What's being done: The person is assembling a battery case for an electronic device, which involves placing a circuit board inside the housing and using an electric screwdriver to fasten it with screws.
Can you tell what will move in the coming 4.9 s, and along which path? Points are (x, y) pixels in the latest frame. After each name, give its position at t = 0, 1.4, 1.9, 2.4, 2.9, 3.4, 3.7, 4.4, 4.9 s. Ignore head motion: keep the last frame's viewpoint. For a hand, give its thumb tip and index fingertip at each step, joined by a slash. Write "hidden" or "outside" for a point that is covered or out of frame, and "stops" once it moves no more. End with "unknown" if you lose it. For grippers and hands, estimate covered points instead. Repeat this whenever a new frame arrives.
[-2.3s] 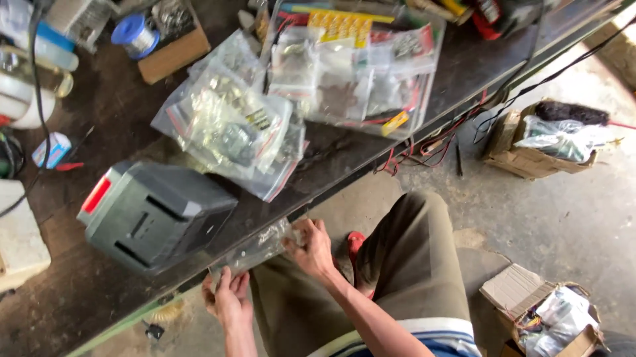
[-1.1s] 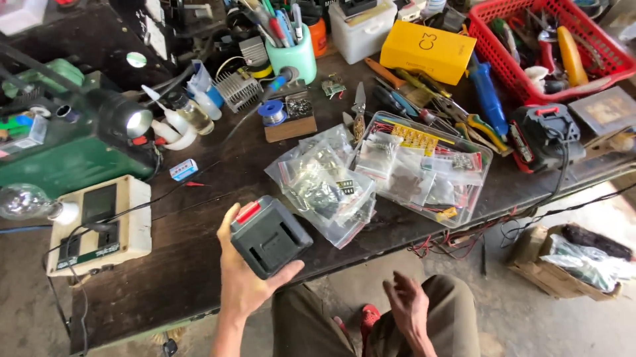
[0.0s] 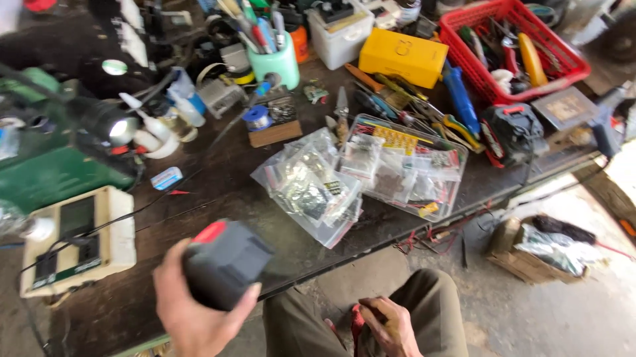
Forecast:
black battery pack with red latch: (225, 264) (251, 243) stops
small black and yellow indicator sticker: (333, 187) (323, 193) (348, 266) (339, 283) (345, 288) (346, 311) (353, 317) (355, 322) (344, 310)
left hand: (254, 288)/(194, 241) (284, 198)/(275, 178) (301, 294)/(294, 268) (334, 298)/(324, 282) (335, 302)/(328, 288) (337, 307)/(339, 303) (354, 313)/(361, 302) (356, 320)/(358, 307) (342, 310)/(340, 311)
right hand: (360, 308)/(359, 305) (329, 198)/(327, 193) (359, 260)/(363, 270) (349, 279)/(353, 292) (355, 287)/(352, 299) (356, 313)/(348, 315) (356, 313)/(353, 325) (356, 319)/(357, 327) (358, 305)/(355, 307)

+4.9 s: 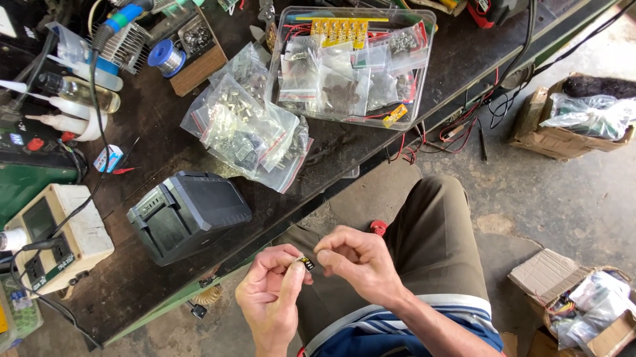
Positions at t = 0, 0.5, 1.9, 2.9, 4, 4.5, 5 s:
small black and yellow indicator sticker: (306, 263) (297, 255) (422, 209) (236, 263) (128, 200) (140, 193) (143, 193)
left hand: (301, 266)/(300, 267) (291, 261)/(290, 264) (384, 23)/(382, 39) (149, 313)/(121, 290) (141, 214)/(146, 208) (156, 205)/(162, 202) (153, 200)/(162, 193)
right hand: (318, 256)/(317, 258) (305, 262)/(305, 253) (430, 214)/(434, 221) (247, 265)/(247, 257) (125, 188)/(124, 196) (127, 178)/(136, 168) (135, 182)/(159, 141)

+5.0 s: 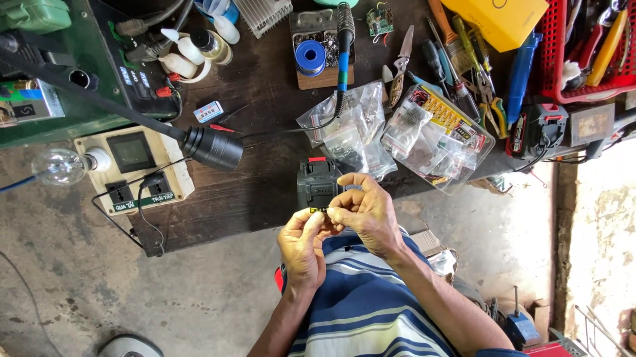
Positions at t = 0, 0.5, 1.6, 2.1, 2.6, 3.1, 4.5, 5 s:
small black and yellow indicator sticker: (318, 210) (325, 190) (317, 190) stops
left hand: (319, 214)/(321, 207) (310, 207)/(293, 188) (317, 198)/(302, 168) (313, 196)/(302, 168) (311, 192)/(303, 168) stops
right hand: (330, 213)/(339, 181) (335, 194)/(351, 180) (329, 195)/(343, 183) (332, 194)/(344, 184) (331, 193)/(343, 183) (331, 192)/(342, 183) (328, 192)/(335, 183) (331, 187)/(337, 183)

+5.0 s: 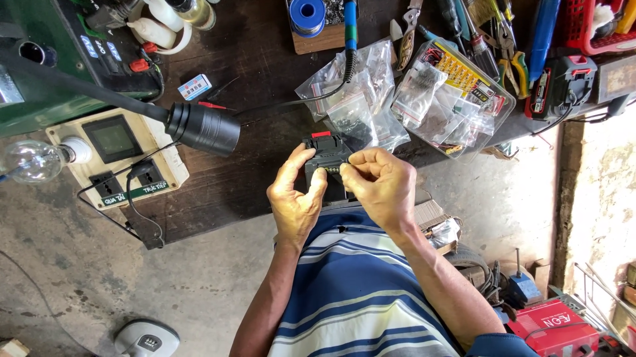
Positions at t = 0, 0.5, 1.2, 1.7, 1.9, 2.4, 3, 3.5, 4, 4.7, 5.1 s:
black battery pack with red latch: (327, 161) (328, 160) (328, 168) (327, 168) (328, 169) (329, 169) (331, 168) (331, 168) (312, 178) (303, 167) (303, 167)
left hand: (322, 168)/(312, 147) (323, 168)/(312, 146) (346, 197)/(313, 147) (344, 197)/(312, 151) (345, 197)/(312, 152) (343, 202)/(333, 175) (345, 200)/(335, 173) (334, 196)/(333, 158) (316, 209)/(295, 164) (343, 217)/(323, 201) (482, 150)/(492, 130)
right hand: (346, 167)/(351, 161) (346, 166)/(351, 143) (327, 167)/(341, 149) (327, 169)/(342, 152) (339, 169)/(343, 154) (348, 196)/(358, 161) (348, 195)/(358, 163) (347, 196)/(357, 165) (357, 204)/(365, 182) (474, 158)/(475, 153) (502, 144)/(514, 129)

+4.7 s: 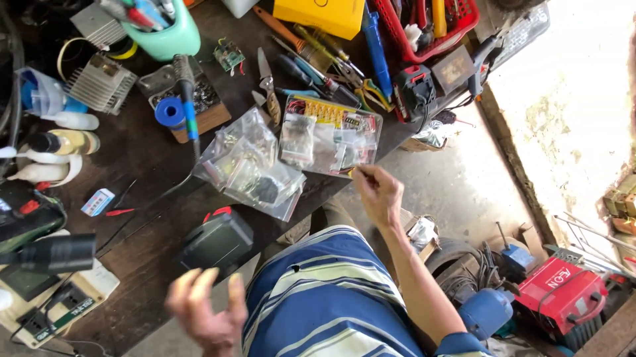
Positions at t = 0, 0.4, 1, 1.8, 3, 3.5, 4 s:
bunch of small clear parts bags: (326, 144) (325, 141) (315, 144) (315, 137) (320, 130) (323, 128) (325, 126)
left hand: (239, 274)/(213, 268) (353, 169)/(352, 151) (354, 134)/(352, 139) (356, 138)/(353, 133) (351, 131)/(349, 121) (354, 127)/(351, 115) (356, 129)/(352, 116)
right hand: (354, 176)/(354, 172) (378, 155)/(383, 140) (375, 160)/(375, 143) (359, 183)/(364, 151) (355, 175)/(374, 149) (358, 165)/(376, 148) (362, 155)/(386, 140)

